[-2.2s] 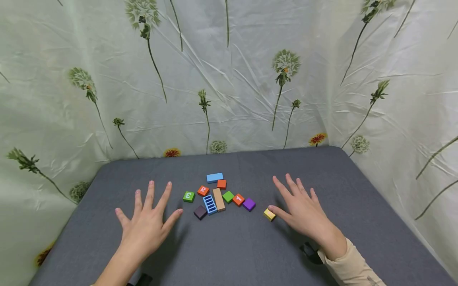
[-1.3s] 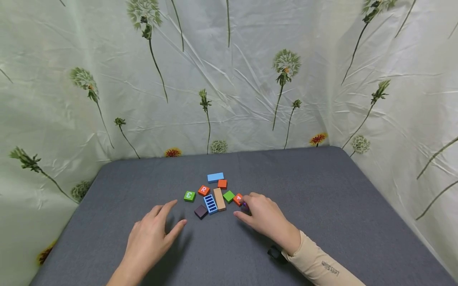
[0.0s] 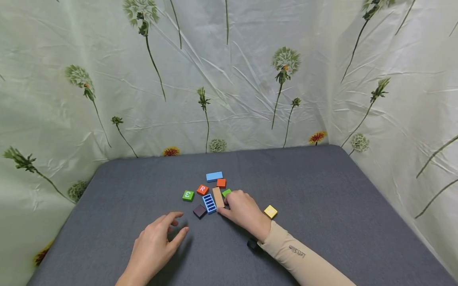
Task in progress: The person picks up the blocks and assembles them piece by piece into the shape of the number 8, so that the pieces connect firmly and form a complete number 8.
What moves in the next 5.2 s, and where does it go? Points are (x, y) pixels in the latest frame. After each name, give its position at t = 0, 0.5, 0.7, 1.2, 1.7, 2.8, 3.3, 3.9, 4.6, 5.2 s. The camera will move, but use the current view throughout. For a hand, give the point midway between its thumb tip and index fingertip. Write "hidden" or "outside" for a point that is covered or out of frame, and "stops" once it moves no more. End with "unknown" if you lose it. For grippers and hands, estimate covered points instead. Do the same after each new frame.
long plain wooden block: (218, 197) (218, 197) (218, 197) (218, 197) (218, 197) (227, 204) (229, 211) (233, 225) (234, 233) (234, 234)
left hand: (183, 225) (183, 213) (182, 206) (184, 198) stops
right hand: (220, 213) (218, 211) (218, 212) (218, 212) (218, 212) (235, 215) (237, 219) (244, 231) (243, 236) (243, 237)

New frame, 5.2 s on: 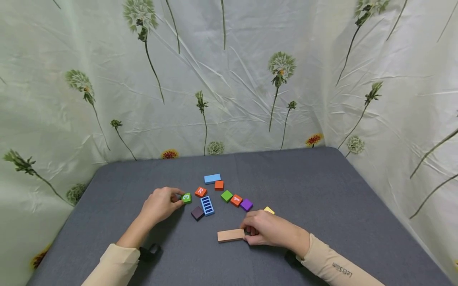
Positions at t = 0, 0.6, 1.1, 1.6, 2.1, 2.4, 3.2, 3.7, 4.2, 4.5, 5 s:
green block with number 3: (186, 198) (186, 197) (185, 198) (183, 198) (196, 209) (205, 220) (211, 228) stops
left hand: (181, 201) (181, 201) (179, 203) (179, 204) (191, 216) (200, 227) (208, 233) stops
right hand: (241, 238) (241, 238) (242, 237) (242, 237) (242, 237) (242, 238) (242, 239) (241, 239) (241, 238) (242, 233) (252, 212)

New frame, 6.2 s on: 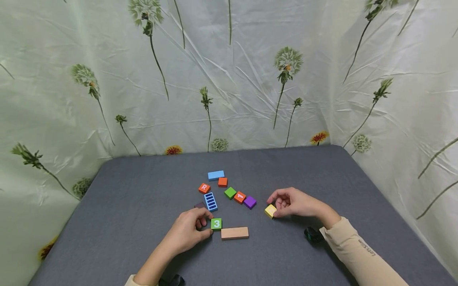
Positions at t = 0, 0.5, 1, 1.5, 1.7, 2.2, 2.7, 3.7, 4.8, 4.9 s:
yellow square block: (271, 211) (271, 211) (269, 211) (267, 209) (264, 211) (256, 215) (251, 219) stops
right hand: (271, 211) (272, 212) (272, 213) (269, 212) (266, 214) (258, 219) (254, 223) (254, 226) unknown

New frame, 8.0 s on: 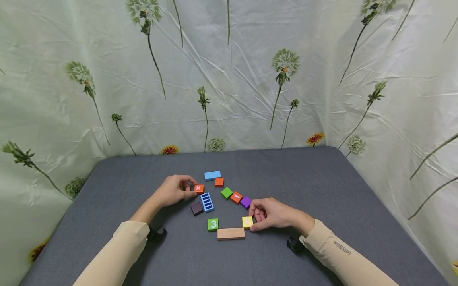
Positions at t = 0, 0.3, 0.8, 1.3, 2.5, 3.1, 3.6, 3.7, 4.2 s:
red block with letter R: (199, 188) (196, 188) (198, 195) (205, 211) (213, 244) stops
left hand: (193, 191) (190, 191) (193, 199) (200, 216) (208, 250) stops

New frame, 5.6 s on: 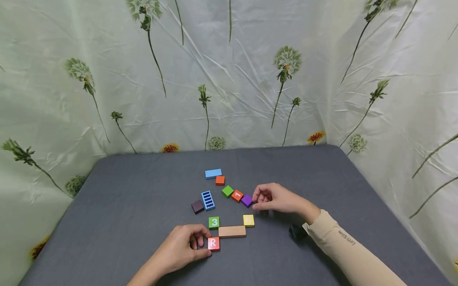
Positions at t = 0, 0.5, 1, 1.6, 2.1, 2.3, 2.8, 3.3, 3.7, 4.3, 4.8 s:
red block with number 1: (237, 195) (237, 195) (237, 195) (237, 196) (237, 196) (237, 195) (237, 193) (238, 191) (241, 188) stops
right hand: (252, 207) (243, 198) (238, 198) (237, 197) (235, 196) (234, 196) (234, 194) (236, 192) (240, 189) stops

